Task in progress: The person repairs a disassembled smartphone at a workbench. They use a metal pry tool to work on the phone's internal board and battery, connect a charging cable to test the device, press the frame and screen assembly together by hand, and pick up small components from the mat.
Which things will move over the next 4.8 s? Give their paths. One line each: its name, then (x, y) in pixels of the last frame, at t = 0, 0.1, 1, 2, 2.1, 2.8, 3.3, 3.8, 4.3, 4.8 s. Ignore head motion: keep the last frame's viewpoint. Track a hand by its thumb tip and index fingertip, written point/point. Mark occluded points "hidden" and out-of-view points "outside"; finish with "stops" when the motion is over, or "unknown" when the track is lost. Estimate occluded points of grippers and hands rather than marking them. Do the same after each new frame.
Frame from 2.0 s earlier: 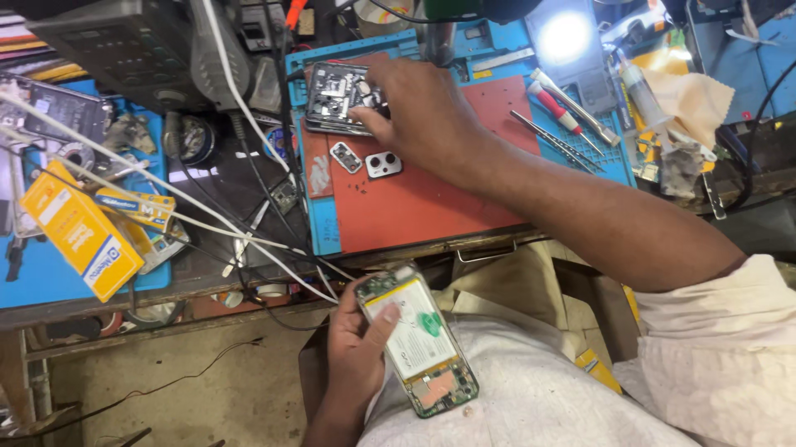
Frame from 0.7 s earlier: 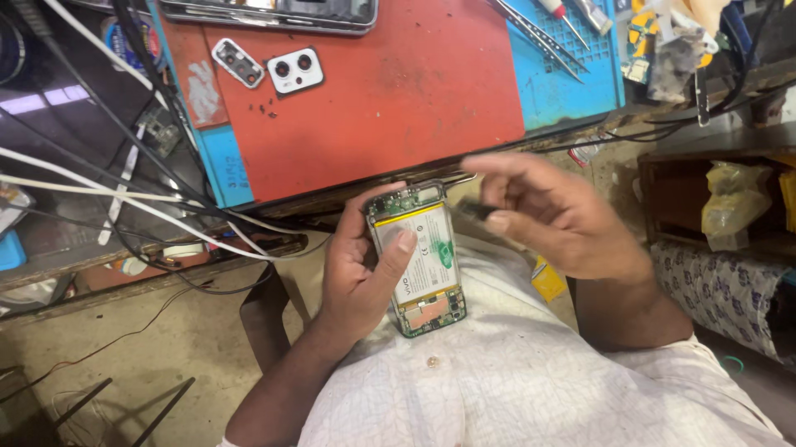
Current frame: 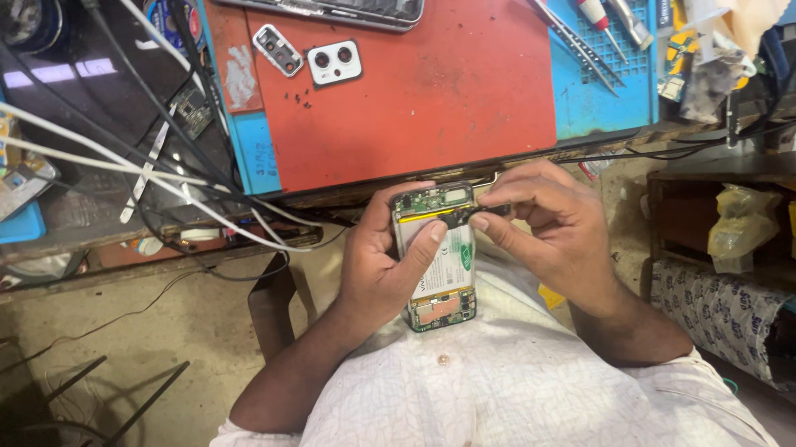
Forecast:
opened Vivo phone with white battery: (435, 257) (433, 257) (375, 127) (377, 122) (376, 122) (378, 123) (379, 115) (396, 103) (356, 112) (342, 80)
small black speaker cover strip: (473, 215) (451, 209) (496, 108) stops
long metal tweezers: (578, 45) (578, 45) (531, 174) (383, 233) (383, 233) (375, 236) (369, 212) (473, 119) (509, 47) (534, 190)
left hand: (438, 230)/(430, 189) (431, 232)/(425, 193) (345, 182)/(299, 128) (332, 228)/(296, 137) (333, 228)/(294, 137) (344, 215)/(302, 140) (347, 201)/(293, 134) (360, 221)/(293, 138) (405, 212)/(361, 147) (435, 189)/(362, 139)
right hand: (485, 222)/(484, 202) (490, 203)/(492, 186) (493, 182)/(527, 160) (384, 229)/(397, 224) (382, 229)/(396, 224) (386, 243)/(394, 239) (386, 235)/(389, 217) (440, 154)/(454, 118) (479, 71)/(465, 79) (485, 193)/(530, 181)

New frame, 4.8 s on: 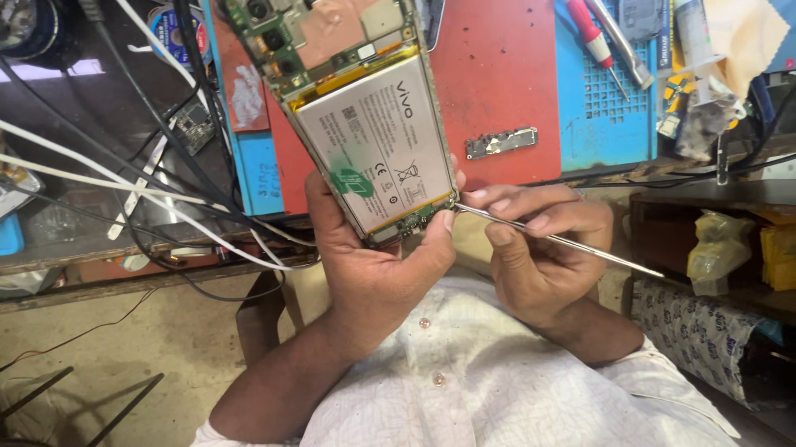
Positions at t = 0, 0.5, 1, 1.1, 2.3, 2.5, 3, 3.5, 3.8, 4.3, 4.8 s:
opened Vivo phone with white battery: (358, 112) (372, 114) (360, 112) (360, 112) (416, 275) (474, 321) (484, 313) (497, 320) stops
long metal tweezers: (560, 241) (559, 243) (556, 242) (556, 242) (588, 171) (502, 186) (677, 238) (624, 274) (619, 269) stops
left hand: (446, 222)/(376, 172) (446, 214)/(383, 160) (442, 217)/(380, 161) (442, 217)/(380, 163) (205, 242)/(375, 207) (427, 275)/(465, 270) (468, 266)/(483, 277) (474, 276)/(484, 285) (479, 282)/(479, 289) (479, 284)/(477, 286) (479, 277)/(477, 292)
right hand: (495, 228)/(541, 218) (493, 222)/(533, 218) (486, 223)/(525, 219) (486, 222)/(525, 218) (518, 218)/(504, 211) (495, 245)/(491, 243) (711, 238)/(625, 239) (545, 279)/(571, 264) (539, 278)/(559, 265) stops

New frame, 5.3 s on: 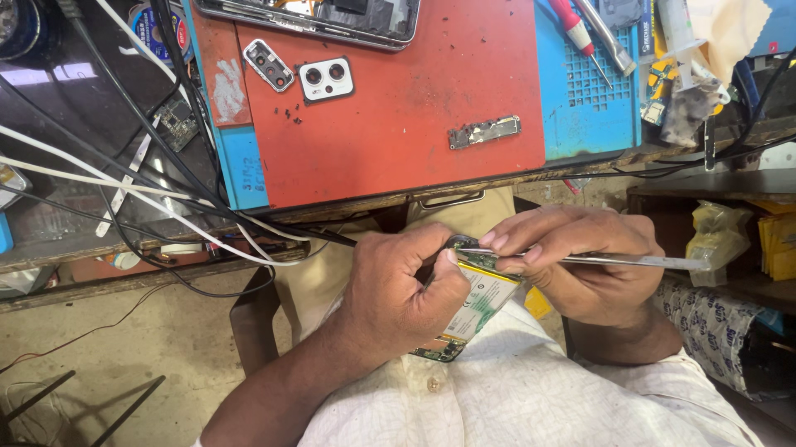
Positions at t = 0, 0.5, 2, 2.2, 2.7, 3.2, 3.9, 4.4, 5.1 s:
opened Vivo phone with white battery: (474, 300) (471, 298) (466, 301) (466, 300) (465, 300) (464, 302) (463, 302) (464, 301) (451, 299)
long metal tweezers: (585, 258) (577, 263) (571, 252) (571, 251) (571, 254) (568, 253) (566, 254) (566, 254) (553, 227)
right hand: (515, 260)/(529, 254) (508, 258)/(521, 259) (504, 256)/(519, 251) (502, 256)/(517, 251) (502, 259)/(512, 255) (500, 257)/(509, 256) (495, 255)/(509, 254) (493, 258)/(508, 255) (490, 242)/(507, 237)

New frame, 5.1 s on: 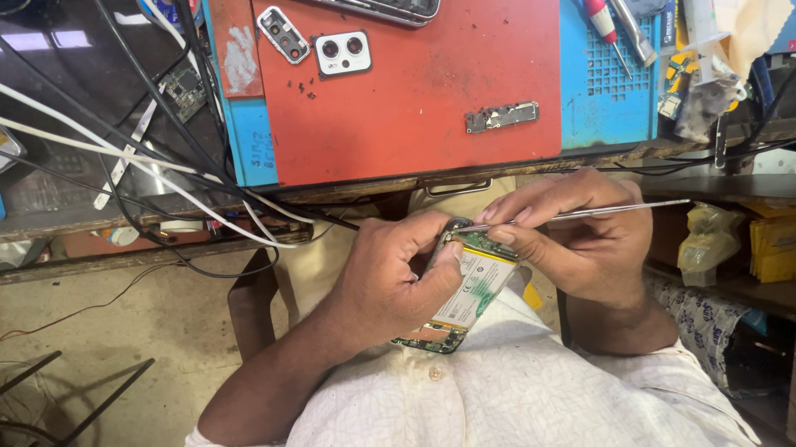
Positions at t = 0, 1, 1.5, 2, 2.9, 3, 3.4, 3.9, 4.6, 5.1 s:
opened Vivo phone with white battery: (461, 286) (433, 127) (432, 78) (441, 73) (443, 73) (444, 74) (444, 73) (452, 75) (451, 81) (397, 154)
long metal tweezers: (570, 216) (534, 27) (564, 144) (463, 188) (460, 197) (460, 196) (459, 198) (456, 201) (462, 192) (595, 41)
left hand: (457, 253)/(461, 250) (370, 184)/(336, 92) (368, 164)/(378, 99) (367, 187)/(384, 107) (369, 189)/(390, 114) (371, 190)/(391, 116) (373, 185)/(394, 112) (376, 178)/(396, 115) (378, 179)/(391, 119) (319, 231)/(314, 170)
right hand: (504, 229)/(523, 224) (482, 112)/(489, 61) (602, 164)/(534, 148) (420, 195)/(434, 182) (423, 203)/(441, 194) (424, 207)/(441, 195) (420, 209)/(438, 197) (416, 207)/(424, 194) (418, 205)/(432, 190) (601, 66)/(614, 27)

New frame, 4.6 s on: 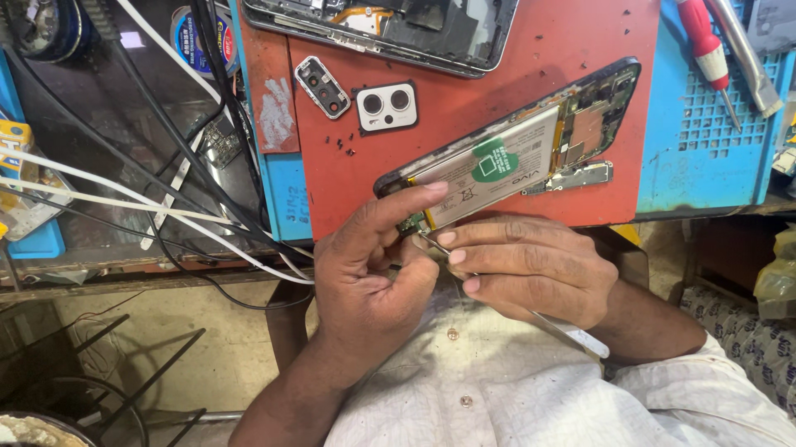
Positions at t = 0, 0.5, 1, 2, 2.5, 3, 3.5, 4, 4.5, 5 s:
opened Vivo phone with white battery: (510, 151) (440, 223) (405, 395) (487, 351) (485, 359) (487, 364) (482, 365) (488, 363) (490, 362) (486, 266)
small black speaker cover strip: (570, 179) (570, 179) (559, 175) (528, 294) (491, 277) (488, 288) (472, 293) (477, 290) (492, 291) (506, 205)
long metal tweezers: (512, 296) (696, 124) (703, 138) stops
left hand: (417, 250)/(436, 196) (353, 302)/(349, 246) (366, 364)/(378, 331) (480, 322)/(498, 301) (488, 326)/(507, 301) (470, 319)/(499, 308) (482, 328)/(490, 310) (490, 324)/(493, 305) (492, 325)/(501, 312) (487, 305)/(529, 253)
right hand: (460, 285)/(477, 278) (706, 143)/(735, 105) (591, 207)/(606, 179) (554, 315)/(565, 307) (517, 329)/(515, 315) (542, 311)/(532, 286) (527, 322)/(525, 297) (524, 335)/(520, 307) (523, 324)/(528, 305) (563, 261)/(558, 249)

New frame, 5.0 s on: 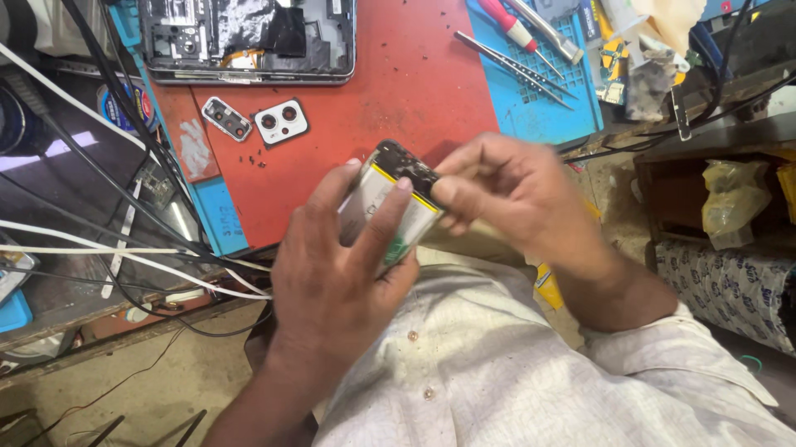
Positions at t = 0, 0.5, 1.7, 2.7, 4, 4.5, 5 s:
opened Vivo phone with white battery: (388, 211) (351, 193) (374, 161) (305, 223) stops
small black speaker cover strip: (409, 170) (374, 152) (449, 136) (385, 225) (387, 231) (387, 230) (385, 250)
black phone midframe: (249, 35) (249, 35) (249, 35) (227, 17) outside outside outside
left hand: (406, 250)/(404, 182) (370, 236)/(366, 159) (303, 199)/(300, 176) (312, 242)/(295, 208) (315, 242)/(305, 213) (320, 242)/(304, 212) (317, 242)/(298, 201)
right hand: (447, 191)/(442, 184) (507, 14)/outside (463, 130)/(455, 113) (303, 81)/(305, 63) (554, 38)/(564, 16) (248, 105)/outside (268, 29)/(227, 10)

